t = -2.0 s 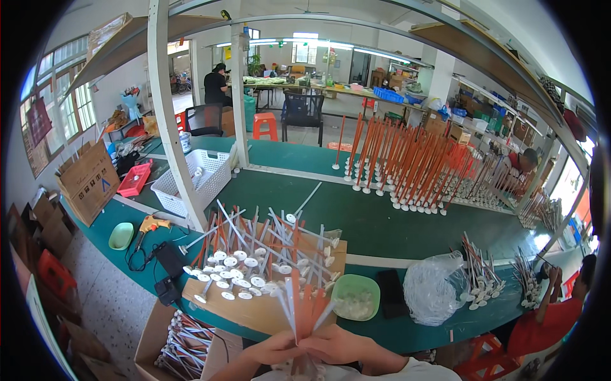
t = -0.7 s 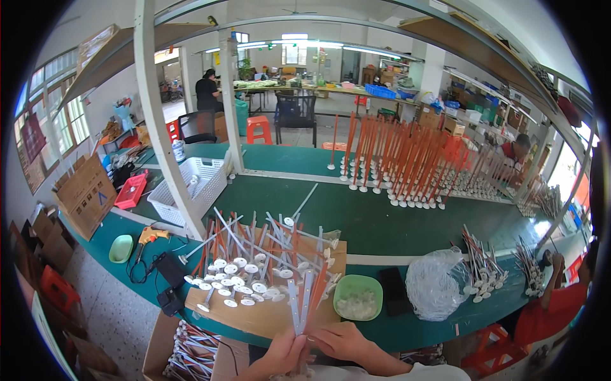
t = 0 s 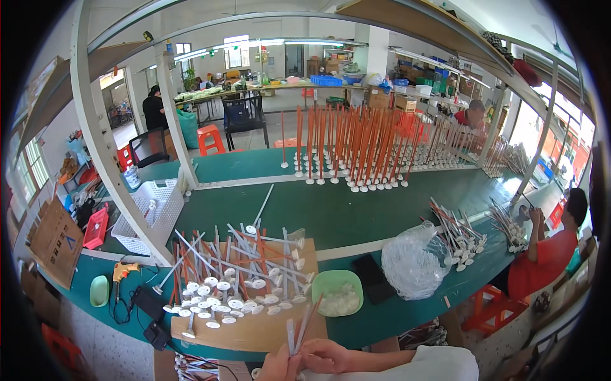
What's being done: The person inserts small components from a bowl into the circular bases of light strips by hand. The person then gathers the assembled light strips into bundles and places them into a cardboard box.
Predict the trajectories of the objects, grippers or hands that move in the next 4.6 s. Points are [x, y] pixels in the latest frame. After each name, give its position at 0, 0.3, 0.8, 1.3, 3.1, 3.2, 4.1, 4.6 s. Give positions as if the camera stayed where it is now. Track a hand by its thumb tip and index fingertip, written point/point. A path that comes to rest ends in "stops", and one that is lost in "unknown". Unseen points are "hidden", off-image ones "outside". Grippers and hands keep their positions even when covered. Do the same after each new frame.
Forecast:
bundle of orange and white light strips: [295, 347] [287, 344] [285, 345] [289, 349] outside outside hidden hidden
left hand: [300, 355]/[292, 343] [286, 355]/[289, 343] [284, 356]/[290, 345] [299, 358]/[295, 349] outside outside [206, 340]/[199, 339] [227, 329]/[217, 326]
right hand: [303, 348]/[304, 356] [303, 354]/[298, 346] [303, 351]/[302, 344] [299, 355]/[300, 360] [230, 333]/[232, 329] [231, 337]/[233, 331] unknown

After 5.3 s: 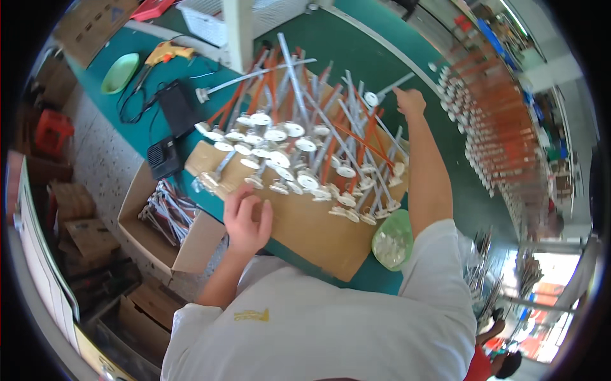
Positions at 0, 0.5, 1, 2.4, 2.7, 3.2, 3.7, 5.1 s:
single light strip with round base: [391, 87] [432, 69] [334, 375] [430, 262] [427, 255] [429, 261] [431, 265] hidden
bundle of orange and white light strips: [234, 97] [234, 97] [218, 81] [184, 44] [200, 19] [338, 23] [434, 110] [204, 227]
left hand: [269, 203]/[261, 201] [241, 154]/[237, 148] [240, 77]/[226, 73] [193, 47]/[190, 45] [210, 20]/[206, 12] [355, 21]/[355, 24] [458, 118]/[444, 130] [212, 218]/[225, 237]
right hand: [396, 88]/[403, 97] [422, 72]/[419, 69] [388, 307]/[375, 283] [394, 273]/[395, 270] [388, 270]/[389, 267] [390, 273]/[390, 269] [395, 272]/[395, 269] [351, 142]/[367, 135]

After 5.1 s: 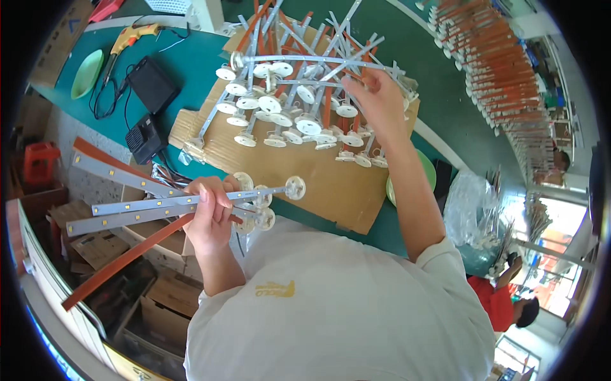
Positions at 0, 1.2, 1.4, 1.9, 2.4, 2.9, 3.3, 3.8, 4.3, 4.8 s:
bundle of orange and white light strips: [196, 202] [193, 191] [201, 195] [205, 218] [237, 211] [314, 170] [340, 180] [369, 175] hidden hidden
small bunch of light strips: [329, 81] [338, 80] [345, 81] [379, 76] [476, 181] [394, 168] hidden hidden hidden hidden
left hand: [200, 189]/[220, 207] [204, 173]/[213, 180] [210, 175]/[218, 184] [207, 198]/[240, 196] [259, 175]/[262, 204] [343, 165]/[337, 163] [358, 220]/[355, 152] [390, 187]/[391, 179] [390, 185]/[390, 169] [392, 191]/[392, 177]
right hand: [347, 80]/[363, 73] [343, 100]/[342, 81] [346, 97]/[349, 87] [383, 79]/[384, 73] [470, 173]/[475, 175] [386, 190]/[391, 192] [400, 182]/[414, 188] [410, 220]/[447, 223] [401, 219]/[431, 216] [413, 219]/[441, 210]

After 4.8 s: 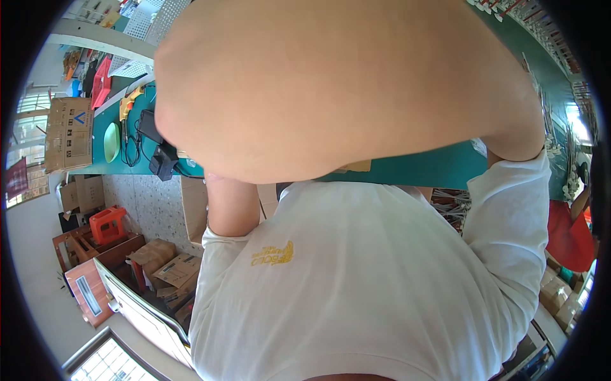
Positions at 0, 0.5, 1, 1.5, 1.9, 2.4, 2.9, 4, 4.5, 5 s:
bundle of orange and white light strips: hidden hidden hidden [321, 129] [356, 104] [378, 91] [415, 107] [394, 110] [371, 85] [380, 88]
thin clear twist tie: hidden hidden hidden hidden hidden hidden hidden hidden [514, 121] [530, 132]
left hand: [273, 105]/[271, 93] [272, 83]/[279, 75] [273, 68]/[292, 65] unknown
right hand: [270, 117]/[280, 91] [291, 98]/[294, 62] [342, 74]/[350, 19] [316, 73]/[322, 50] [345, 54]/[330, 79] [347, 106]/[340, 102] [391, 125]/[399, 126] [462, 127]/[458, 112] [517, 127]/[515, 124] [536, 133]/[535, 130]

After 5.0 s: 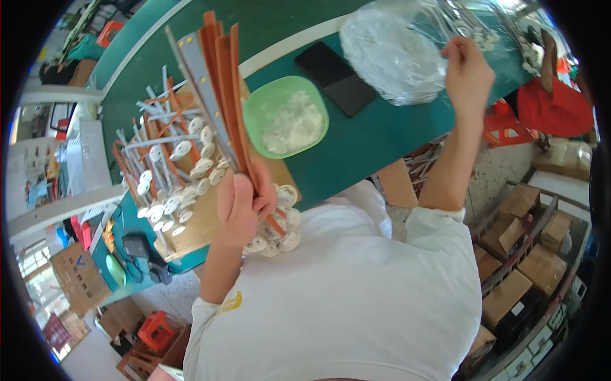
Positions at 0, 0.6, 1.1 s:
bundle of orange and white light strips: [236, 152] [260, 149] [262, 152]
thin clear twist tie: [444, 50] [303, 154] [291, 139]
left hand: [238, 173]/[270, 173] [265, 161]/[283, 137] [254, 175]/[281, 134]
right hand: [451, 47]/[449, 44] [317, 158]/[307, 158] [317, 129]/[302, 129]

